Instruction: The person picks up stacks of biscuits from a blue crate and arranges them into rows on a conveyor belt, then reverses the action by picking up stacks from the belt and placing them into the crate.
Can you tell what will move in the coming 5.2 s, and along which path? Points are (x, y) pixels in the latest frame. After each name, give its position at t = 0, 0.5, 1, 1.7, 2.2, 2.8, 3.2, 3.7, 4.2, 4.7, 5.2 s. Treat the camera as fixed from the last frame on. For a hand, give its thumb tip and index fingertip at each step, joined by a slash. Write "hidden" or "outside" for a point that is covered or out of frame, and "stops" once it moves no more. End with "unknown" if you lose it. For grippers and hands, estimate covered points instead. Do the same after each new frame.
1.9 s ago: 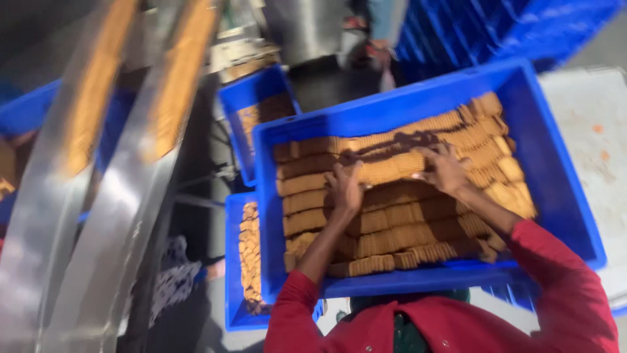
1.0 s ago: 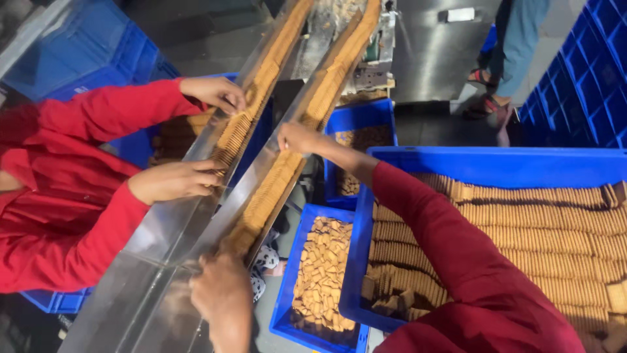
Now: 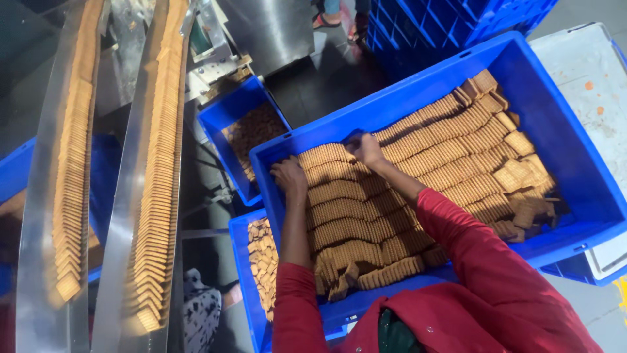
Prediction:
short stack of biscuits: (324, 156) (318, 158) (311, 157) (323, 160) (321, 159) (276, 146) (139, 273) (164, 231) (171, 197) hidden hidden
left hand: (291, 159)/(285, 165) (290, 164)/(279, 161) (352, 143)/(340, 143) (301, 170)/(299, 168) (317, 166)/(301, 165) (268, 163)/(238, 143) (132, 300)/(103, 310) (149, 271)/(145, 273) (164, 233)/(136, 240) (342, 158)/(327, 141) (356, 164)/(343, 154)
right hand: (347, 149)/(346, 142) (339, 147)/(339, 145) (349, 139)/(346, 143) (340, 154)/(340, 143) (335, 152)/(337, 143) (299, 146)/(289, 128) (144, 248)/(136, 233) (154, 200)/(156, 200) (184, 167)/(162, 151) (491, 96)/(480, 87) (421, 135)/(424, 119)

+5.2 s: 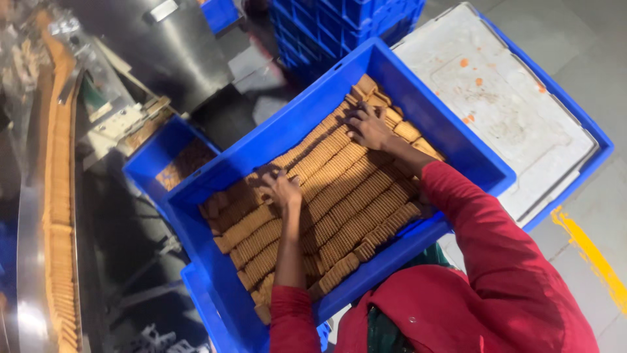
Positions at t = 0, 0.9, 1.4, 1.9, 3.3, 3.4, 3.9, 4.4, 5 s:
long stack of biscuits: (323, 159) (325, 158) (331, 181) (325, 185) (87, 314) (87, 309) hidden hidden hidden
left hand: (298, 179)/(283, 172) (304, 175)/(295, 172) (304, 200)/(296, 195) (316, 213)/(295, 195) outside outside outside outside outside
right hand: (349, 137)/(347, 122) (345, 147)/(343, 130) (352, 165)/(354, 153) (352, 181)/(338, 156) (88, 230)/(75, 241) (82, 210)/(68, 225) outside outside outside

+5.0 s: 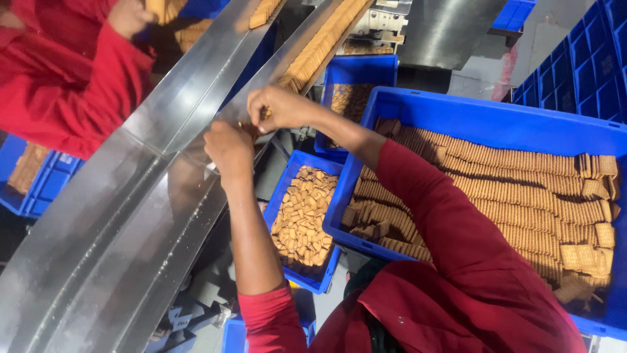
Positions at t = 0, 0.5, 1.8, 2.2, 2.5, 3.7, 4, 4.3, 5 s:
short stack of biscuits: hidden hidden (407, 156) (402, 156) (398, 156) (286, 109) (264, 107) hidden hidden
long stack of biscuits: hidden hidden hidden hidden hidden hidden hidden (504, 193) (488, 191)
left hand: (239, 124)/(230, 132) (247, 128)/(231, 139) (384, 154)/(378, 147) (390, 160)/(382, 145) (390, 166)/(384, 143) (268, 127)/(246, 130) (344, 108)/(318, 73) (443, 171)/(444, 149) (447, 187)/(431, 172)
right hand: (262, 133)/(258, 128) (261, 142)/(263, 128) (428, 163)/(431, 158) (411, 158)/(416, 146) (408, 158)/(410, 149) (292, 91)/(288, 87) (501, 87)/(502, 73) (616, 215)/(613, 202) (529, 201)/(542, 185)

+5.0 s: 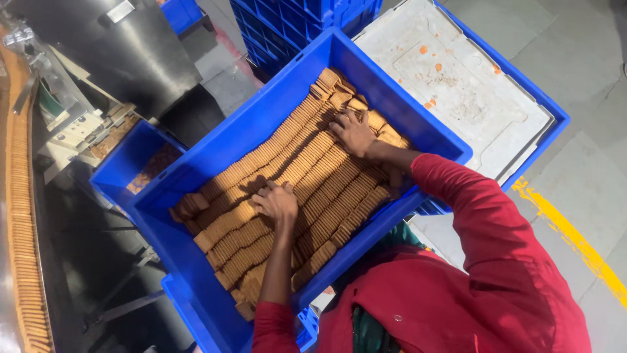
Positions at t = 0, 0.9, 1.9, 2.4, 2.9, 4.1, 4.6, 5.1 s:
long stack of biscuits: (312, 160) (315, 161) (311, 163) (310, 163) (290, 153) outside outside outside
left hand: (289, 185)/(271, 186) (299, 187)/(286, 176) (303, 189)/(283, 174) (302, 192)/(283, 177) (280, 191)/(255, 169) outside outside outside
right hand: (337, 140)/(331, 123) (344, 152)/(328, 135) (338, 154)/(321, 135) (339, 157)/(322, 137) (330, 136)/(306, 115) outside (18, 250)/(27, 247) (27, 232)/(20, 231)

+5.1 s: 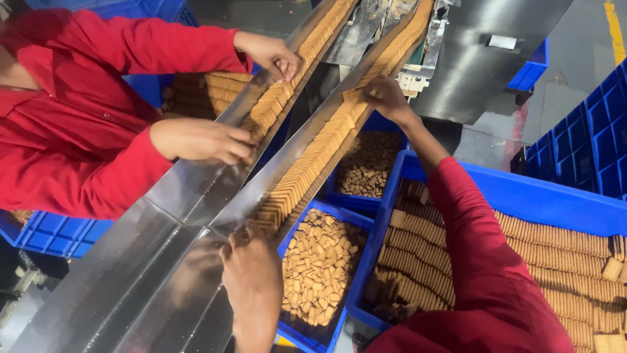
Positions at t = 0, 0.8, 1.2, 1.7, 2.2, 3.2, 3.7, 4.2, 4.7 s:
long stack of biscuits: (304, 172) (323, 154) (325, 153) (338, 142) hidden hidden hidden hidden hidden
short stack of biscuits: hidden hidden hidden hidden hidden (438, 233) (422, 182) (327, 192) hidden
left hand: (264, 237)/(252, 234) (297, 206)/(279, 216) (301, 205)/(288, 216) (296, 200)/(296, 207) (439, 207)/(435, 207) (426, 239)/(426, 216) (401, 203)/(396, 177) (301, 219)/(295, 207) (489, 264)/(493, 242)
right hand: (359, 95)/(356, 90) (378, 80)/(373, 92) (387, 88)/(373, 88) (384, 93)/(384, 73) (535, 257)/(525, 247) (449, 248)/(453, 223) (440, 197)/(426, 168) (330, 169)/(323, 152) outside

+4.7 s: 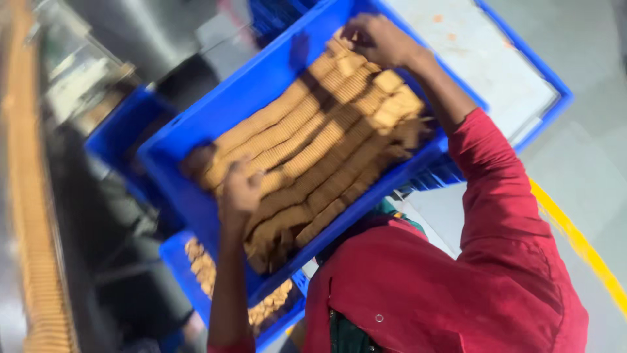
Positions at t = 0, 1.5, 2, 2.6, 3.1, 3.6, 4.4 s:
long stack of biscuits: hidden (333, 141) (334, 137) (300, 123) outside outside (81, 293)
left hand: (256, 173)/(242, 157) (327, 162)/(309, 149) (329, 160)/(310, 146) (293, 157)/(268, 134) outside outside outside
right hand: (346, 52)/(339, 40) (360, 124)/(352, 100) (360, 132)/(341, 110) (333, 114)/(315, 88) (68, 315)/(3, 333) (44, 281)/(41, 292) (75, 205)/(60, 203)

